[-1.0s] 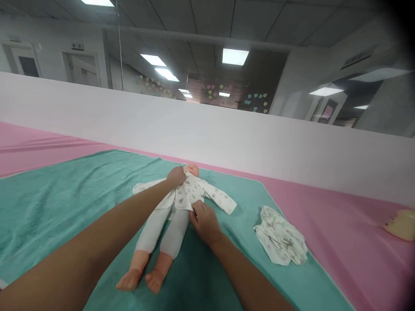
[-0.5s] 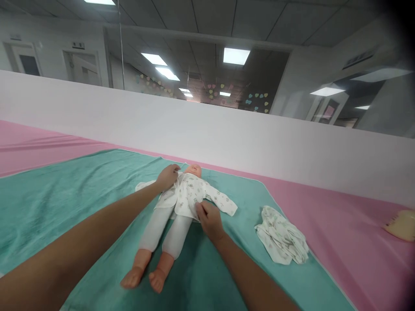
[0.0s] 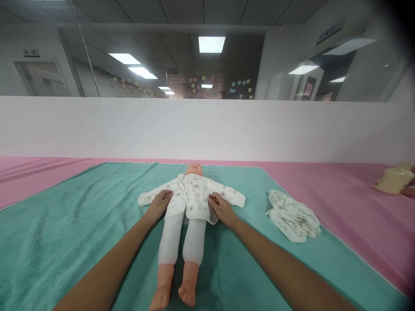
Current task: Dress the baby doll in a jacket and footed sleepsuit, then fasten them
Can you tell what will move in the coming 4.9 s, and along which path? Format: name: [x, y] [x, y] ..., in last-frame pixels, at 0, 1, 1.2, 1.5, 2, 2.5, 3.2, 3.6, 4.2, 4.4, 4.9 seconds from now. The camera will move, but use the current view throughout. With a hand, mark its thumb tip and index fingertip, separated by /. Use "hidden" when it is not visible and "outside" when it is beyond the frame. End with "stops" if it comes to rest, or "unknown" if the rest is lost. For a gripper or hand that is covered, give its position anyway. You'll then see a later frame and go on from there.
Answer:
white printed baby jacket: [193, 196] [193, 196] [195, 196] [192, 197] [188, 194] [188, 191] [189, 190] [191, 189] [189, 188] [190, 189] [190, 194]
left hand: [174, 193]/[174, 194] [186, 174]/[185, 179] [195, 173]/[194, 178] [190, 173]/[194, 171] [175, 203]/[173, 201] [174, 209]/[180, 206] [184, 208]/[185, 206] [185, 207]/[186, 207] [190, 213]/[200, 205] [191, 214]/[201, 210] [176, 199]/[181, 201]
right hand: [209, 199]/[208, 199] [208, 198]/[207, 199] [209, 197]/[208, 201] [210, 197]/[208, 199] [195, 226]/[198, 216] [207, 213]/[212, 219] [206, 214]/[195, 204] [212, 216]/[203, 215] [211, 209]/[214, 216] [199, 219]/[202, 223] [205, 208]/[203, 209]

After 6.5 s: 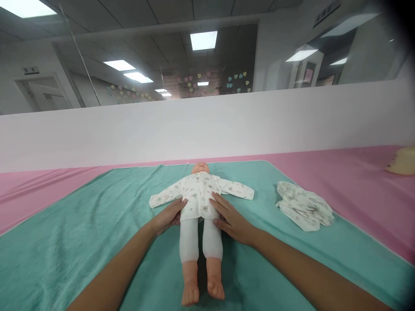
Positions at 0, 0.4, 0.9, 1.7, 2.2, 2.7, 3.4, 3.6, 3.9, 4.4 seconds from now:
baby doll: [200, 217] [204, 212] [206, 210] [204, 206] stops
white printed baby jacket: [200, 195] [201, 190] [203, 189] [220, 189] [220, 188] [225, 191] [177, 192] stops
white printed baby pants: [305, 206] [305, 206] [305, 206] [305, 206] [305, 206] [305, 206] [260, 175] [214, 224] [210, 236] [208, 248]
left hand: [187, 199]/[193, 199] [194, 207]/[192, 189] [192, 200]/[194, 193] [165, 196]/[160, 189] [161, 193]/[163, 197] [152, 199]/[149, 192] [185, 200]/[187, 197] [190, 200]/[192, 198] [196, 205]/[199, 197] [208, 220]/[209, 205]
right hand: [215, 223]/[210, 199] [218, 210]/[213, 194] [222, 208]/[217, 195] [246, 192]/[249, 184] [232, 201]/[226, 199] [255, 189]/[255, 186] [292, 163]/[274, 161] [240, 191]/[230, 193] [228, 202]/[222, 197] [218, 221]/[215, 194]

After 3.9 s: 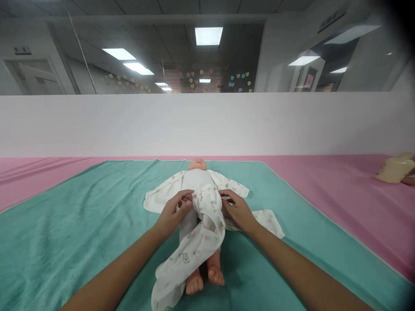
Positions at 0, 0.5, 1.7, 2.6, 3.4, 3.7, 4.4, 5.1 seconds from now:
white printed baby pants: [202, 232] [200, 244] [215, 259] [257, 277] [207, 260] [212, 279] [219, 265] [207, 250]
left hand: [190, 201]/[194, 193] [201, 216]/[204, 201] [206, 228]/[203, 233] [310, 223]/[293, 246] [121, 164]/[147, 195] [178, 246]/[182, 247] unknown
right hand: [222, 199]/[217, 194] [211, 217]/[210, 191] [236, 206]/[239, 210] [295, 292]/[254, 266] [279, 247]/[241, 244] [253, 225]/[243, 221] [235, 219]/[220, 217] [222, 214]/[208, 209]

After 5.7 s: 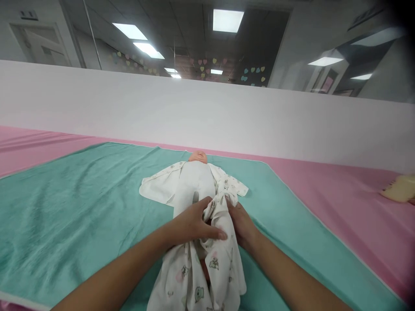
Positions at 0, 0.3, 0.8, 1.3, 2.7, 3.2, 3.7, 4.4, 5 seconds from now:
white printed baby pants: [204, 259] [198, 248] [204, 246] [203, 245] outside [191, 290] [193, 283] [191, 259] [191, 263]
left hand: [225, 237]/[221, 212] [206, 195]/[212, 196] [209, 196]/[218, 195] [213, 198]/[209, 179] [184, 295]/[195, 284] [203, 271]/[202, 263] [200, 251]/[197, 239] [205, 236]/[209, 220] [208, 232]/[211, 217]
right hand: [226, 197]/[213, 198] [216, 224]/[203, 213] [231, 224]/[206, 213] [219, 214]/[210, 207] outside/[187, 285] [208, 265]/[208, 262] [210, 266]/[201, 248] [215, 232]/[212, 220] [221, 226]/[212, 210]

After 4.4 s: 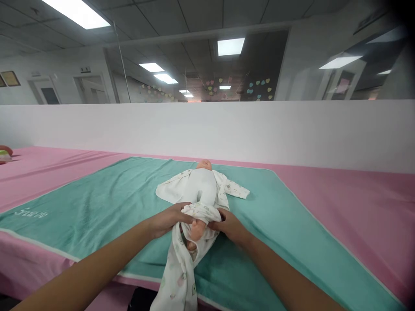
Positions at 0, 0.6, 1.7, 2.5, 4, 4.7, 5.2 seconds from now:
white printed baby pants: [188, 242] [187, 243] [194, 238] [192, 238] [184, 245] [185, 243] [179, 241]
left hand: [197, 223]/[203, 213] [197, 217]/[203, 210] [185, 219]/[195, 199] [190, 202]/[189, 196] [185, 221]/[193, 212] [190, 211]/[194, 210] [186, 200]/[192, 202]
right hand: [209, 224]/[208, 217] [214, 220]/[208, 208] [216, 217]/[212, 207] [199, 215]/[199, 214] [202, 205]/[204, 206] [196, 201]/[196, 199] [186, 216]/[185, 211]

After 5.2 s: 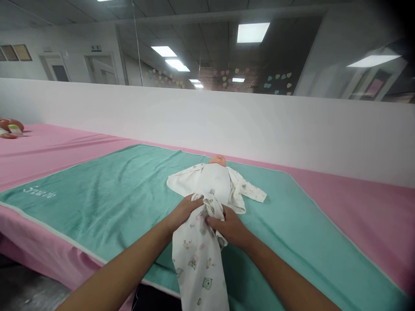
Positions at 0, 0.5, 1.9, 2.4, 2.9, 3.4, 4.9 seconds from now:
white printed baby pants: [198, 245] [210, 242] [211, 238] [205, 236] [207, 229] [210, 226] [211, 230]
left hand: [207, 199]/[212, 201] [218, 218]/[222, 208] [212, 225]/[220, 207] [207, 204]/[216, 205] [208, 214]/[217, 203] [217, 223]/[224, 200] [205, 209]/[210, 205]
right hand: [207, 217]/[204, 210] [214, 210]/[211, 200] [214, 211]/[208, 204] [211, 229]/[206, 221] [212, 229]/[202, 214] [219, 212]/[210, 203] [213, 218]/[210, 210]

